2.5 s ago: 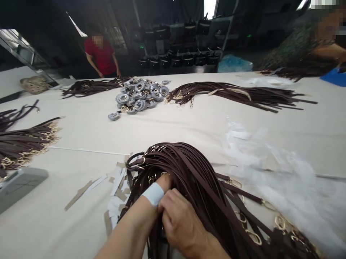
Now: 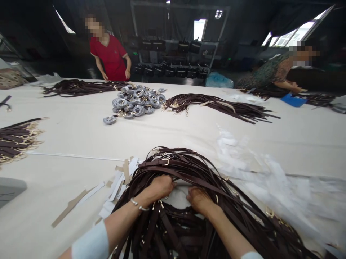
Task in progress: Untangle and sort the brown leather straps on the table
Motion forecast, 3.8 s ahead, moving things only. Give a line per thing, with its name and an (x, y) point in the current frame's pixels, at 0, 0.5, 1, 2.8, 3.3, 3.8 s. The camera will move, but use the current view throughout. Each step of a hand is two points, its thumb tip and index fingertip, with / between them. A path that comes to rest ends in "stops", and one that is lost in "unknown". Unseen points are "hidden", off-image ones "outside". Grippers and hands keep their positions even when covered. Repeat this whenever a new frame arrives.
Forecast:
pile of brown leather straps: (187, 205) (173, 208) (176, 207) (179, 182) stops
brown strap with gold buckle: hidden (159, 161) (157, 161) (136, 179) stops
left hand: (175, 182)/(172, 183) (138, 170)/(134, 172) (134, 172)/(129, 176) (86, 210)/(95, 196) unknown

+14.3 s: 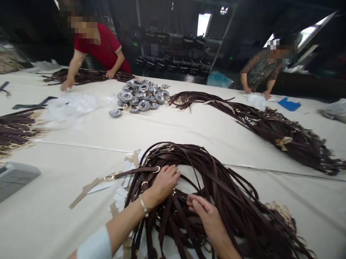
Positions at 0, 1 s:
left hand: (177, 181)/(181, 174) (196, 150)/(192, 147)
right hand: (196, 199)/(190, 196) (181, 143)/(181, 150)

